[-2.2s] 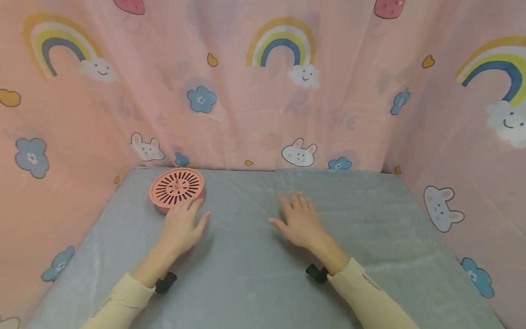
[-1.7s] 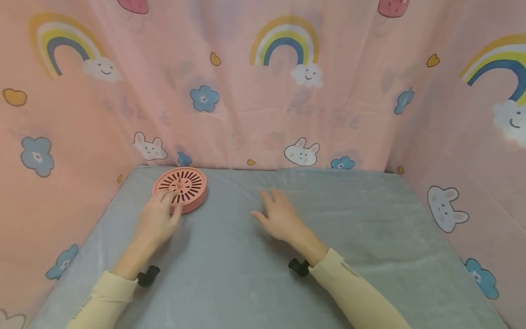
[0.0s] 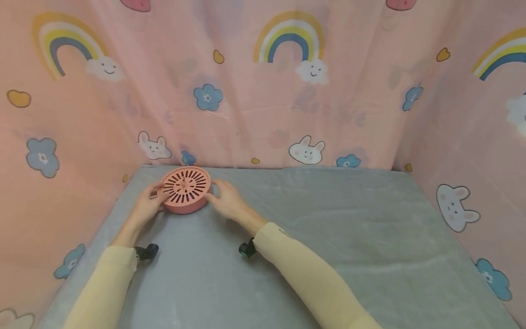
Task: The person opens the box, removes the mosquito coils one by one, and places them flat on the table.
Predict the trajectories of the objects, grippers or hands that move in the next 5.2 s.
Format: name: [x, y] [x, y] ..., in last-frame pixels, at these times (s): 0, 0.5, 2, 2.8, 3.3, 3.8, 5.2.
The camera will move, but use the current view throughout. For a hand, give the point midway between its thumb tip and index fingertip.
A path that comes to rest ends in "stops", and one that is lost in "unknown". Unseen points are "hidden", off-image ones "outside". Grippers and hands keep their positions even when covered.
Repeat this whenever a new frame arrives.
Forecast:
round pink box base: [186, 196] [186, 195] [209, 189] [244, 185] [267, 186] [277, 195] [282, 201]
pink slotted lid: [185, 186] [185, 185] [209, 178] [244, 175] [266, 176] [277, 185] [281, 192]
left hand: [175, 187] [176, 186] [197, 179] [233, 176] [255, 177] [268, 186] [272, 192]
right hand: [216, 186] [212, 187] [236, 180] [272, 177] [294, 179] [304, 188] [298, 182]

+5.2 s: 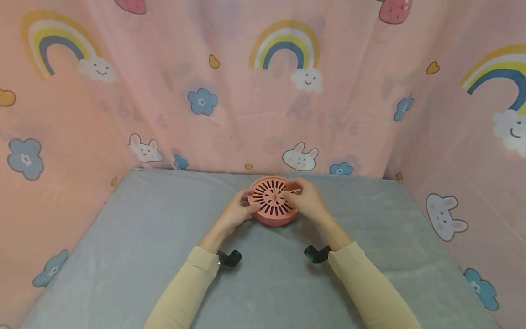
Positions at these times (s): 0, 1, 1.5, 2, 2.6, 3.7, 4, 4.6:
pink slotted lid: [274, 197] [272, 197] [283, 192] [307, 182] [322, 184] [318, 193] stops
right hand: [291, 188] [279, 188] [290, 182] [316, 172] [331, 176] [327, 184] [324, 180] [294, 177]

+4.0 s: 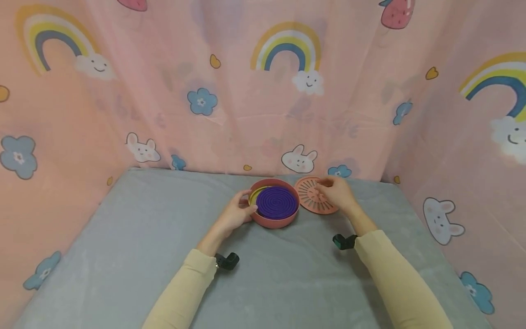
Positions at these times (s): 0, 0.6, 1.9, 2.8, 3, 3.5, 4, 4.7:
purple mosquito coil: [276, 203] [276, 203] [275, 203] [276, 201] [276, 201] [276, 201] [286, 195] [322, 193]
right hand: [323, 182] [294, 179] [274, 189] [281, 186] [283, 189] [287, 188] [301, 183] [338, 182]

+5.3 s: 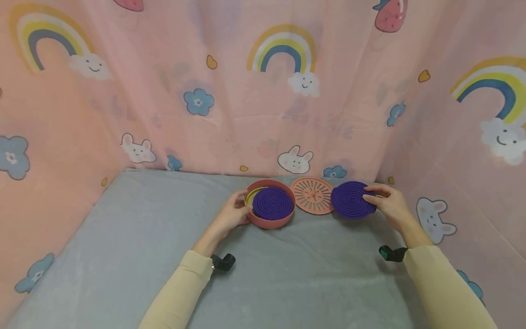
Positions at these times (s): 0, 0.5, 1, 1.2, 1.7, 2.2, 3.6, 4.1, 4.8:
purple mosquito coil: [353, 199] [361, 210] [360, 213] stops
right hand: [369, 191] [376, 201] [376, 207] [381, 204] [371, 193] [339, 185] [279, 188] [273, 186] [270, 189]

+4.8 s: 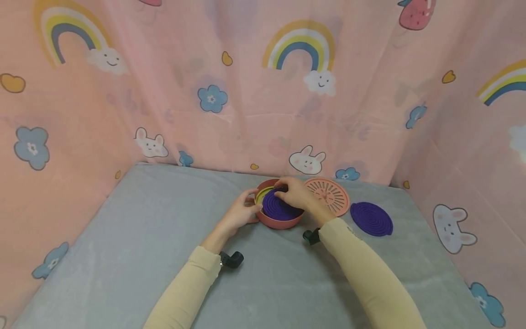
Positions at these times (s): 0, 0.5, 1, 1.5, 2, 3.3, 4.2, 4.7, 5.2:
purple mosquito coil: [283, 204] [283, 203] [283, 202] [285, 200] [299, 202] [376, 223] [410, 249] [414, 251] [413, 252]
right hand: [281, 189] [284, 187] [291, 191] [299, 187] [316, 190] [392, 213] [424, 240] [430, 242] [423, 231]

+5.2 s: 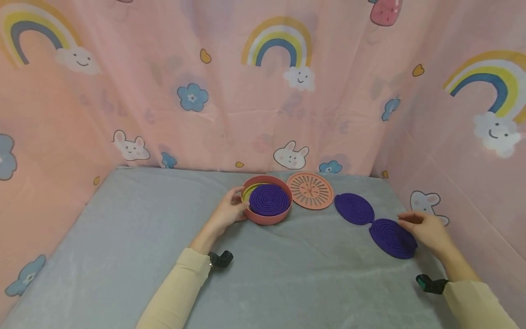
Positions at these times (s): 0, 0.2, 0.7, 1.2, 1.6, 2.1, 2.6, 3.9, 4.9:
right hand: [402, 218] [392, 213] [356, 203] [324, 195] [305, 187] [285, 181] [271, 183] [269, 183] [281, 183]

